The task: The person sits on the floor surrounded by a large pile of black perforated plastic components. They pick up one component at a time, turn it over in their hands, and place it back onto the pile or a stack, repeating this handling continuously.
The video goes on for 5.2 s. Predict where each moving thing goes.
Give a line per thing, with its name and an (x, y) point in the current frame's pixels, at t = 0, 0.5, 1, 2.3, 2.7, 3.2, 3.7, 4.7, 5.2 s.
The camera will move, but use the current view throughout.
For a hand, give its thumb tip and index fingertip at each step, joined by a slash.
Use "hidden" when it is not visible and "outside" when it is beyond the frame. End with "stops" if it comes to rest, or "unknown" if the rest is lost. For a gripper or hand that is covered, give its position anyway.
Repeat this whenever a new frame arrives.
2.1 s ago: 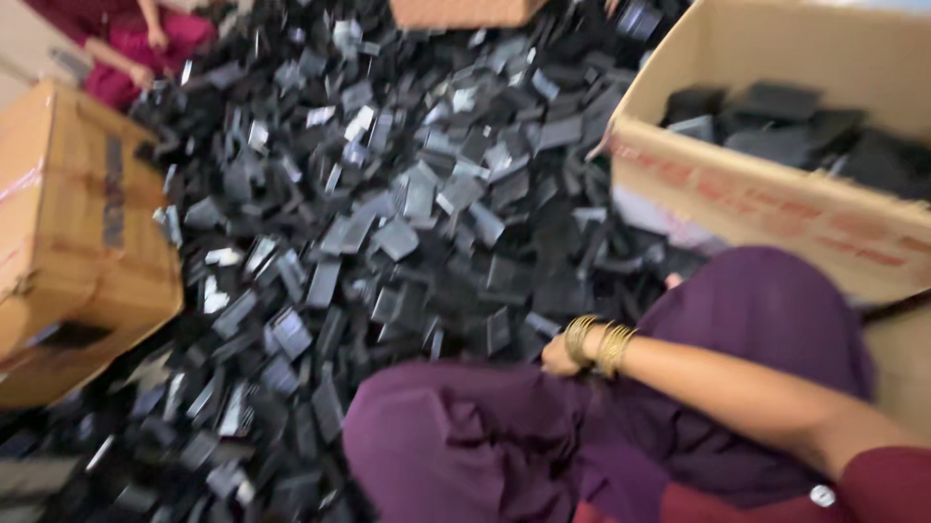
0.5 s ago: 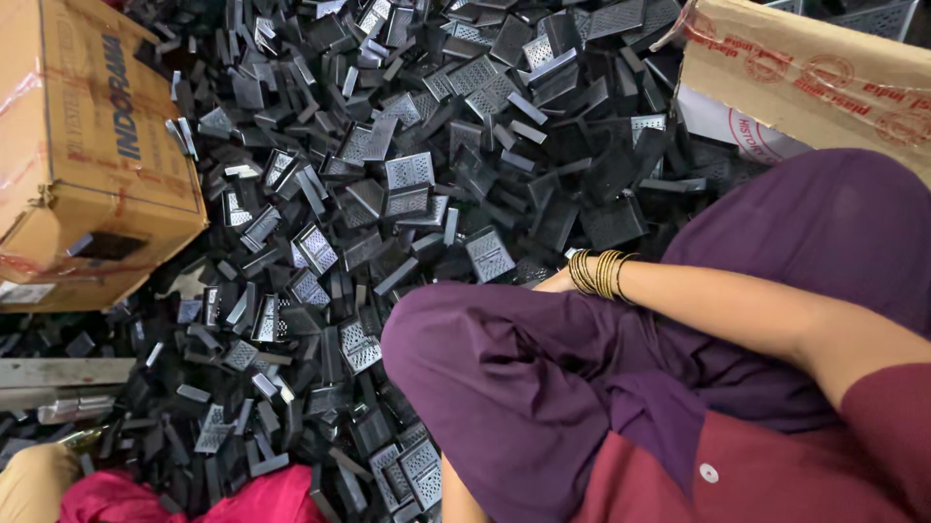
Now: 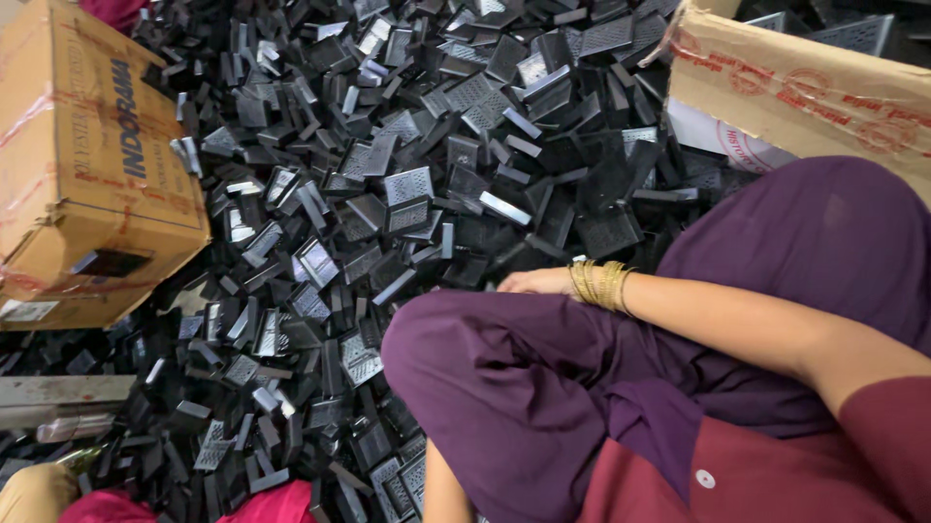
black perforated plastic case half: hidden hidden hidden hidden hidden hidden hidden (584, 99) (522, 111)
left hand: (476, 342)/(473, 347) (484, 337)/(477, 338) (499, 341)/(489, 336) (523, 336)/(506, 316) (353, 242)/(321, 233) (517, 264)/(494, 227) (583, 239)/(598, 245) (528, 219)/(534, 213) (477, 241)/(487, 237)
right hand: (495, 297)/(484, 301) (509, 311)/(505, 318) (507, 271)/(501, 263) (563, 293)/(549, 278) (629, 272)/(628, 268) (567, 248)/(543, 212) (617, 233)/(627, 185) (585, 107)/(571, 87) (517, 128)/(521, 99)

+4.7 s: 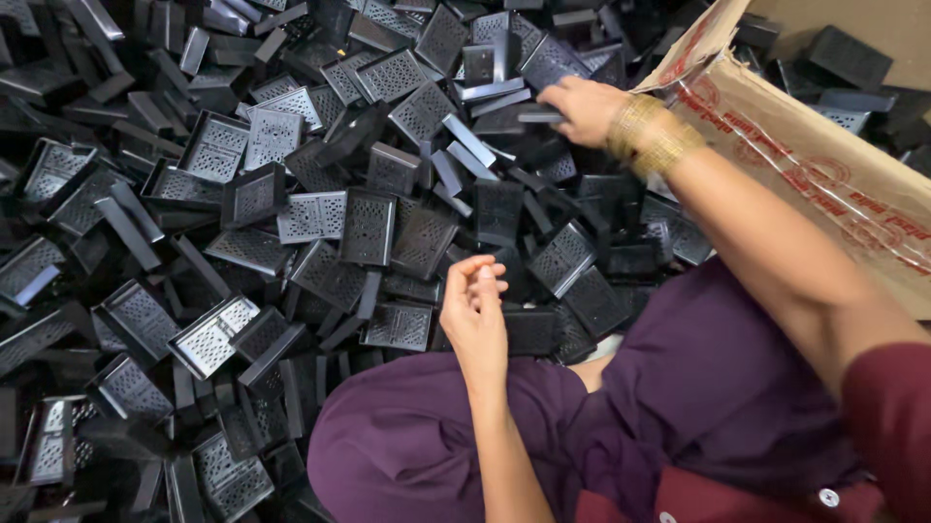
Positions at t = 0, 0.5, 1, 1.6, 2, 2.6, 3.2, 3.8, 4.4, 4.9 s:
black perforated plastic case half: (541, 113) (471, 118) (561, 109) (541, 238) (546, 202) (497, 275) (496, 281) (493, 284) (502, 291) (483, 324)
black perforated plastic tray: hidden hidden (522, 139) (546, 280) (551, 273) hidden hidden hidden (595, 343) (595, 343)
left hand: (485, 268)/(489, 259) (415, 292)/(429, 286) (421, 281)/(430, 271) (451, 276)/(452, 238) (511, 280)/(471, 248) (450, 287)/(445, 248) (447, 285)/(442, 245) (447, 284)/(438, 244) (465, 286)/(451, 245) (400, 325)/(440, 329)
right hand: (543, 124)/(527, 95) (464, 140)/(469, 101) (533, 146)/(540, 92) (540, 256)/(547, 219) (533, 238)/(540, 204) (517, 312)/(517, 267) (513, 314)/(495, 249) (507, 333)/(487, 246) (508, 325)/(481, 258) (510, 337)/(475, 294)

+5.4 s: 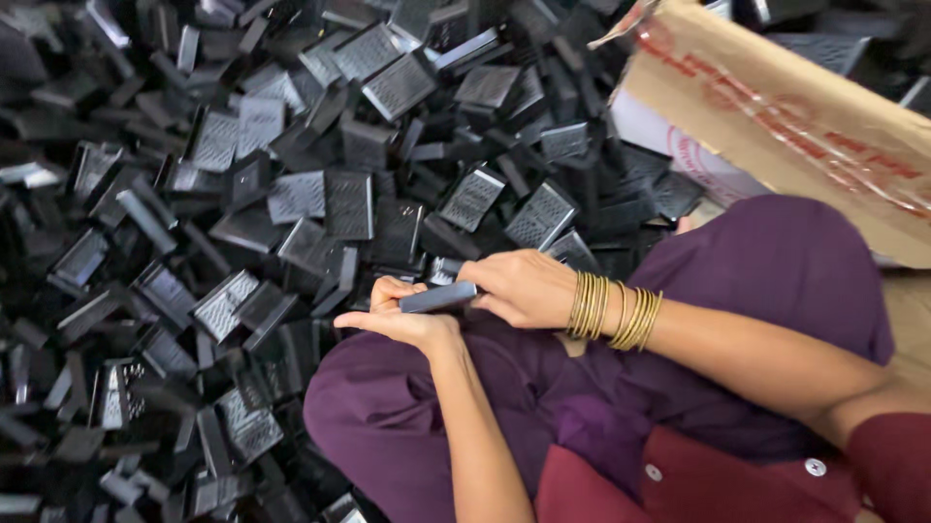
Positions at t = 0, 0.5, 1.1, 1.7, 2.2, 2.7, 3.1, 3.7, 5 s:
black perforated plastic case half: (399, 87) (399, 87) (399, 87) (399, 87) (480, 214) (488, 218) (484, 202) (487, 234) (485, 252)
left hand: (335, 325)/(401, 303) (454, 230)/(484, 228) (442, 238)/(473, 227) (445, 237)/(471, 229) (437, 233)/(486, 210) (461, 236)/(489, 207) (491, 235)/(490, 209) (452, 238)/(434, 196) (439, 246)/(420, 206)
right hand: (478, 305)/(468, 284) (600, 85)/(580, 45) (534, 20)/(529, 8) (440, 143)/(379, 126) (531, 232)/(509, 220) (509, 229)/(509, 201) (497, 246)/(504, 234) (495, 262)/(489, 203) (489, 286)/(466, 216)

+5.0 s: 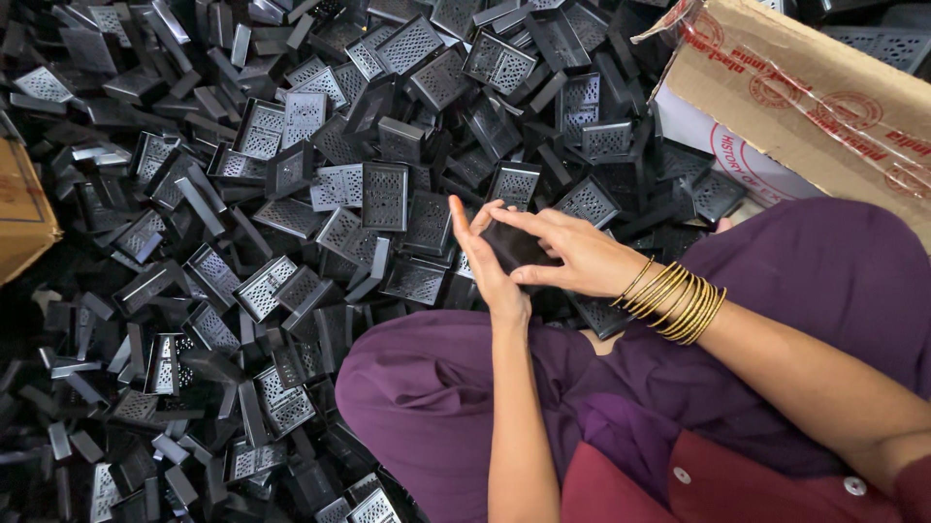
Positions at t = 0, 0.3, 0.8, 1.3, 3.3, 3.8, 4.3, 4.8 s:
black perforated plastic case half: (516, 247) (504, 248) (498, 263) (509, 228) hidden hidden hidden hidden
left hand: (471, 239)/(454, 199) (500, 224)/(498, 229) (428, 262)/(460, 271) (409, 284)/(456, 253) (461, 251)/(487, 216) (470, 244)/(490, 218) (462, 238)/(482, 209) (454, 223)/(453, 215)
right hand: (519, 281)/(499, 210) (527, 273)/(498, 201) (527, 270)/(517, 242) (538, 240)/(536, 210) (516, 115)/(485, 107) unknown

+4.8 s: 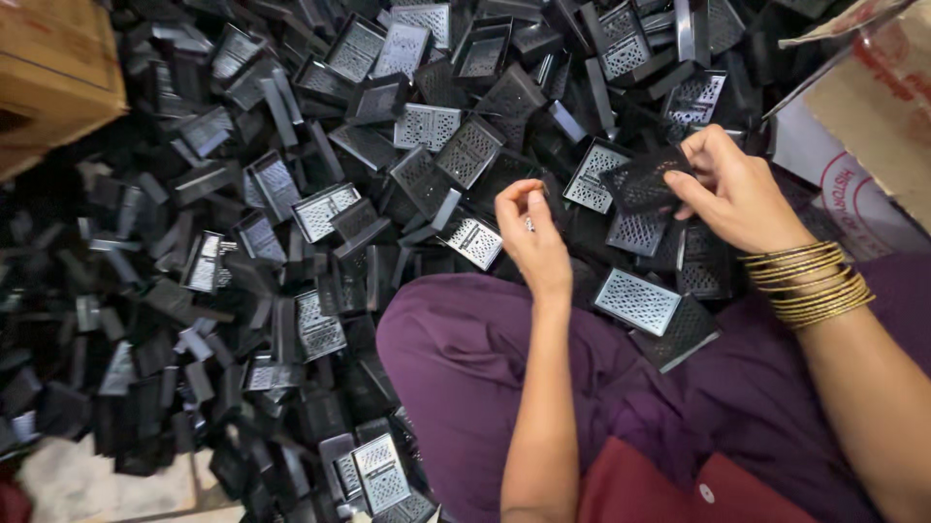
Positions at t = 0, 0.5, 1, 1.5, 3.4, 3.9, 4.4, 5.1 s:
black perforated plastic case half: (647, 179) (669, 160) (637, 189) (655, 175) hidden hidden hidden (578, 253)
black perforated plastic tray: hidden hidden (356, 134) (543, 190) hidden hidden hidden (573, 261)
left hand: (533, 194)/(533, 185) (338, 156)/(318, 144) (372, 144)/(342, 158) (499, 158)/(486, 149) unknown
right hand: (671, 174)/(683, 160) (701, 158)/(693, 155) (660, 183)/(652, 173) (684, 169)/(677, 160) unknown

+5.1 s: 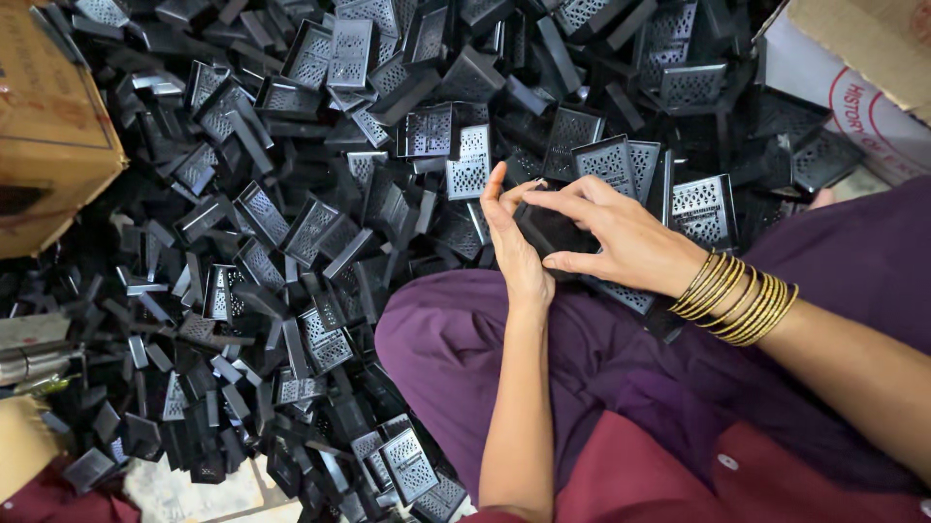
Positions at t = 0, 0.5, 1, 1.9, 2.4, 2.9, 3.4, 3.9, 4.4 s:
black perforated plastic case half: (554, 230) (537, 231) (511, 243) hidden hidden hidden hidden hidden hidden
black perforated plastic tray: (550, 240) (537, 241) (511, 249) hidden hidden hidden hidden hidden hidden
black perforated plastic case half: (604, 164) (604, 164) (604, 164) (604, 164) (659, 117) (663, 164) (547, 161) (521, 195) (548, 212)
black perforated plastic tray: hidden hidden hidden hidden hidden (393, 188) (527, 201) (536, 234) (543, 225)
left hand: (482, 206)/(498, 168) (458, 212)/(478, 180) (420, 236)/(480, 240) (489, 204)/(487, 185) (472, 206)/(443, 181) (436, 211)/(416, 197) (473, 197)/(500, 148) (481, 185)/(493, 146) (476, 198)/(486, 151)
right hand: (547, 267)/(528, 194) (554, 249)/(545, 162) (545, 268)/(543, 239) (694, 121)/(696, 90) (708, 86)/(704, 73) (676, 149)/(686, 122) (603, 166)/(587, 142) (572, 223)/(559, 195) (561, 255)/(544, 177)

